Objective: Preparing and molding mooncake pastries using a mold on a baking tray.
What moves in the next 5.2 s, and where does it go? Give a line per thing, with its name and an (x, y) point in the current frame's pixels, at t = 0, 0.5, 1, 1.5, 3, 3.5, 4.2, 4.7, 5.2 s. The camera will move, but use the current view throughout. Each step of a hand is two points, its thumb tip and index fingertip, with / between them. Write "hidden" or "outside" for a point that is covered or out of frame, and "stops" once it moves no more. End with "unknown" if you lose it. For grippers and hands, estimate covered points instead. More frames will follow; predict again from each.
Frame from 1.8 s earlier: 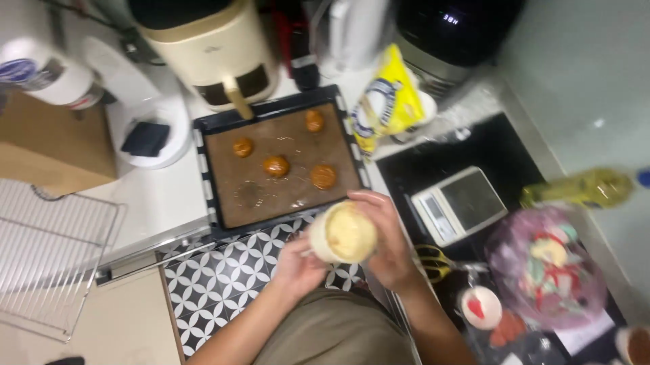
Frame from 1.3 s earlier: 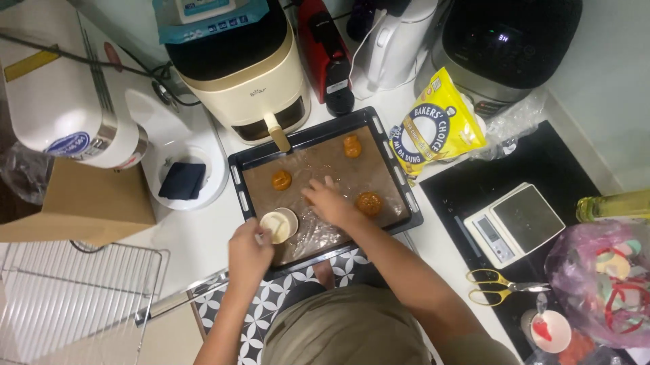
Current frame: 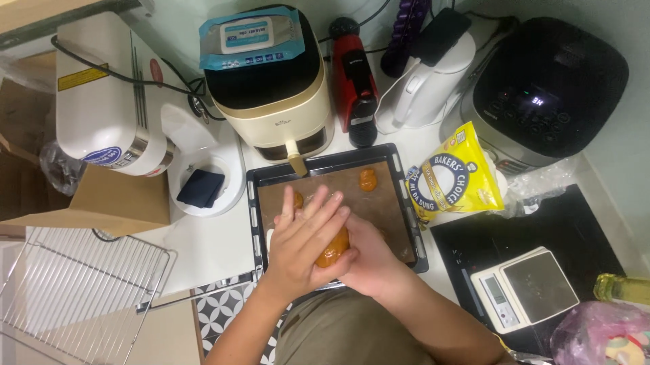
golden-brown mooncake dough piece: (331, 246) (347, 245) (347, 252) (343, 257) (337, 267) (296, 243) (293, 242) (350, 232) (342, 228)
left hand: (353, 249)/(343, 209) (381, 261)/(325, 181) (347, 277)/(350, 221) (343, 274)/(326, 245) (355, 242)/(347, 236) (280, 209)/(311, 214) (273, 218)/(306, 209) (307, 229)/(303, 189) (365, 231)/(323, 172)
right hand: (337, 208)/(307, 207) (344, 212)/(309, 201) (356, 192)/(300, 205) (353, 208)/(304, 210) (380, 198)/(297, 216) (353, 217)/(312, 243) (318, 275)/(302, 238) (364, 196)/(343, 217) (371, 197)/(324, 192)

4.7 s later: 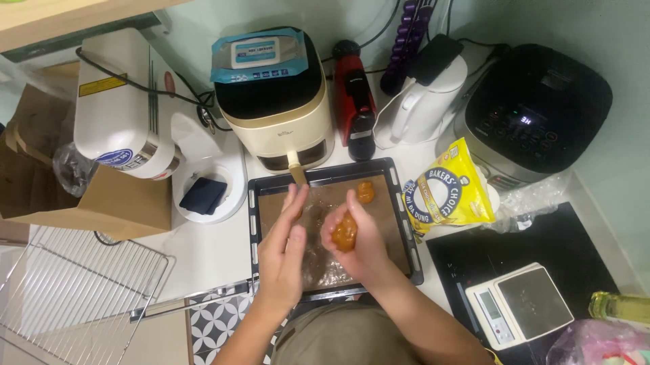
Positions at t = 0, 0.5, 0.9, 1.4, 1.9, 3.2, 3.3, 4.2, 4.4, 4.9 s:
golden-brown mooncake dough piece: (344, 232) (340, 225) (342, 229) (344, 234) (341, 236) (356, 231) (354, 232) (340, 242) (336, 244) (324, 240)
left hand: (303, 226)/(301, 189) (358, 233)/(321, 174) (372, 263)/(355, 217) (309, 225)/(311, 177) (367, 253)/(335, 195) (370, 234)/(338, 186) (384, 247)/(353, 192) (377, 272)/(365, 216) (320, 214)/(337, 186) (336, 248)/(321, 205)
right hand: (359, 203)/(338, 220) (366, 203)/(321, 195) (381, 189)/(321, 187) (351, 203)/(331, 214) (387, 188)/(317, 185) (363, 185)/(318, 180) (367, 207)/(313, 183) (353, 210)/(311, 200) (335, 220)/(304, 206) (328, 218)/(299, 217)

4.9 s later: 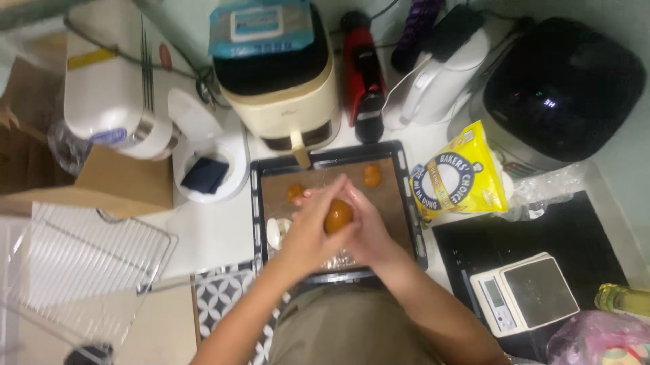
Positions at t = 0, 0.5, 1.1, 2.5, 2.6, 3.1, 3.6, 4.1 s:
cream plastic mooncake press mold: (277, 233) (284, 223) (266, 225) (303, 222) (303, 221) (305, 223) (306, 222) (311, 225)
golden-brown mooncake dough piece: (338, 216) (329, 226) (306, 226) hidden hidden hidden hidden hidden
left hand: (351, 225)/(338, 179) (279, 223)/(271, 217) (251, 228)/(242, 232) (294, 226)/(292, 213) (295, 226)/(293, 214) (299, 228)/(294, 216) (305, 228)/(294, 213) (301, 195)/(296, 212)
right hand: (344, 194)/(312, 190) (318, 236)/(322, 223) (305, 242)/(301, 217) (310, 245)/(304, 212) (310, 246)/(304, 211) (305, 250)/(297, 211) (308, 245)/(297, 214) (303, 245)/(304, 219)

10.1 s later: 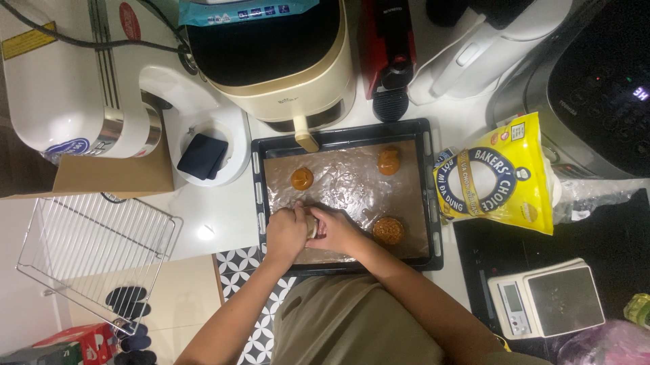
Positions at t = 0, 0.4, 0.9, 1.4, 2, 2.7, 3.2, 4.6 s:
cream plastic mooncake press mold: (311, 225) (311, 225) (302, 234) (291, 237) (293, 240) (285, 245) (284, 244) (281, 257)
left hand: (300, 202)/(299, 221) (302, 203)/(300, 221) (302, 210)/(295, 224) (275, 217)/(281, 232) (268, 219)/(275, 244) (266, 217)/(269, 244) (263, 215)/(267, 244) (233, 220)/(232, 245)
right hand: (308, 247)/(311, 209) (306, 247)/(309, 210) (325, 234)/(318, 215) (321, 217)/(313, 216) (322, 206)/(296, 222) (311, 215)/(300, 225) (308, 220)/(297, 227) (316, 262)/(314, 221)

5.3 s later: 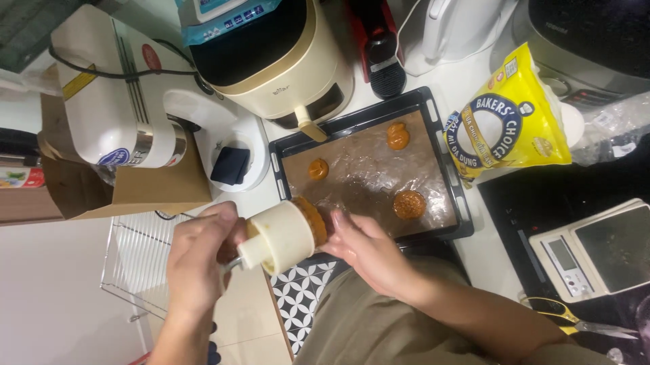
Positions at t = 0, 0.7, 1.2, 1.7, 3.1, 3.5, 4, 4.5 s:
cream plastic mooncake press mold: (278, 237) (289, 280) (290, 281) (294, 282) (302, 289) (305, 290) (323, 272) (308, 222)
golden-brown mooncake dough piece: (313, 220) (317, 240) (313, 237) (321, 250) (312, 246) (324, 253) (344, 241) (340, 202)
left hand: (222, 213)/(236, 248) (261, 307)/(249, 319) (272, 304)/(256, 317) (290, 326)/(269, 329) (317, 356)/(294, 350) (296, 342)/(297, 338) (316, 320)/(305, 318) (256, 203)/(267, 222)
right hand: (345, 215)/(330, 229) (329, 261)/(300, 243) (326, 251)/(298, 247) (333, 242)/(297, 233) (322, 255)/(306, 264) (332, 247)/(312, 255) (360, 211)/(323, 216) (369, 174)/(340, 183)

